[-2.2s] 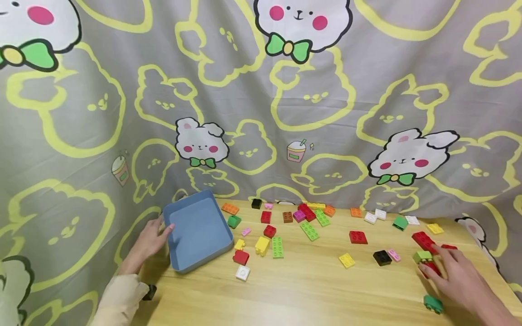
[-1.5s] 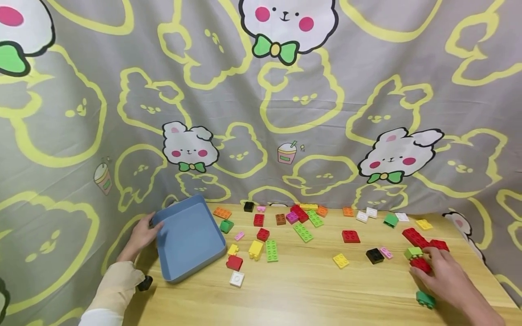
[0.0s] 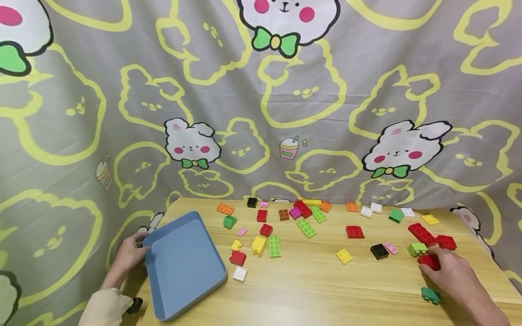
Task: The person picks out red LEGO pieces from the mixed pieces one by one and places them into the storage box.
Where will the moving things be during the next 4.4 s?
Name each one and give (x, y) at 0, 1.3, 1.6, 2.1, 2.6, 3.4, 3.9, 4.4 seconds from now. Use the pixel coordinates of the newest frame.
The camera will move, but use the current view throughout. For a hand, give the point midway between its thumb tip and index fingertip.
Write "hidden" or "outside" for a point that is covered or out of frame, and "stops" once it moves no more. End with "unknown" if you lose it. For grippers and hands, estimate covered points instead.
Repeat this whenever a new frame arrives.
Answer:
blue storage tray: (184, 264) (225, 309) (247, 312) (279, 310) (308, 306) (324, 291) (327, 286) (326, 284)
square red brick: (429, 262) (424, 264) (420, 262) (419, 263) (415, 261) (387, 259) (363, 268) (358, 291)
left hand: (146, 242) (164, 322) outside (223, 314) (254, 301) (269, 279) (270, 272) (271, 271)
right hand: (428, 262) (423, 266) (419, 264) (417, 264) (412, 263) (385, 259) (359, 271) (354, 299)

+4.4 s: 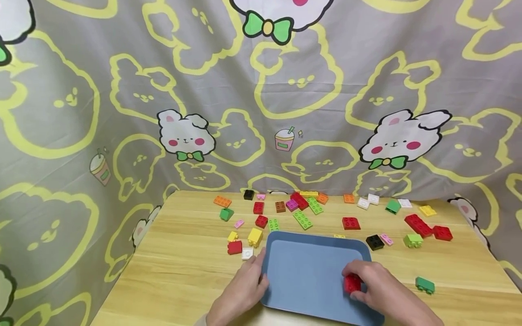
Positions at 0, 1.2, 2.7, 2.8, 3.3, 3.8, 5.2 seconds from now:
square red brick: (352, 283) (351, 297) (354, 300) stops
left hand: (266, 264) (265, 251) (267, 252) stops
right hand: (348, 290) (347, 307) (381, 243) (387, 236) (435, 220) (442, 231) (447, 231)

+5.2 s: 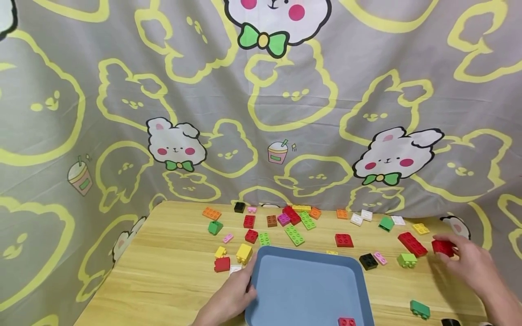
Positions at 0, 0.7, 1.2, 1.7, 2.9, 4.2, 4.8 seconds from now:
square red brick: (443, 247) (416, 247) (378, 254) (357, 268) (340, 297) stops
right hand: (441, 250) (411, 250) (373, 258) (351, 274) (337, 307) (402, 228) (411, 235)

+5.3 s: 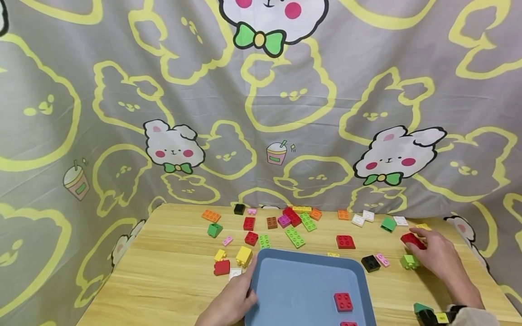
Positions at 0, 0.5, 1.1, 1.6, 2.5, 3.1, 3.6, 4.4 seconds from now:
long red brick: (414, 241) (413, 241) (417, 232) (400, 232) (352, 260) (336, 278) stops
right hand: (412, 240) (414, 241) (416, 231) (400, 231) (345, 263) (331, 284) (333, 287) (330, 280)

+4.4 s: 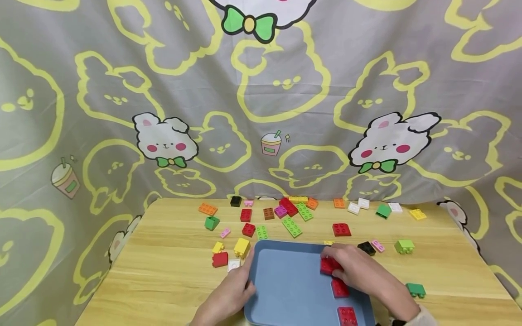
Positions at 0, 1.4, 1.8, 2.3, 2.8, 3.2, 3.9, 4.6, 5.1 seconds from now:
red six-stud brick: (342, 230) (342, 230) (342, 230) (342, 230) (340, 228) (344, 228) (352, 226) (327, 255) (313, 281)
right hand: (327, 269) (325, 267) (339, 238) (343, 231) (340, 232) (343, 231) (349, 229) (321, 261) (305, 287)

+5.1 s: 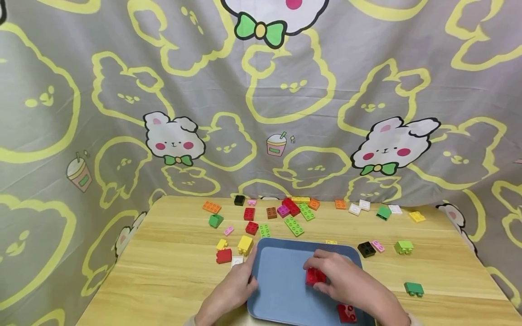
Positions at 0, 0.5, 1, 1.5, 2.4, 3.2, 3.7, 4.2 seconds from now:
red six-stud brick: (316, 277) (313, 285) (311, 288) stops
left hand: (258, 264) (257, 264) (257, 264) (257, 265) (257, 265) (258, 264) (233, 257) (229, 258)
right hand: (308, 283) (306, 291) (305, 297) (312, 278) (343, 251) (352, 261) stops

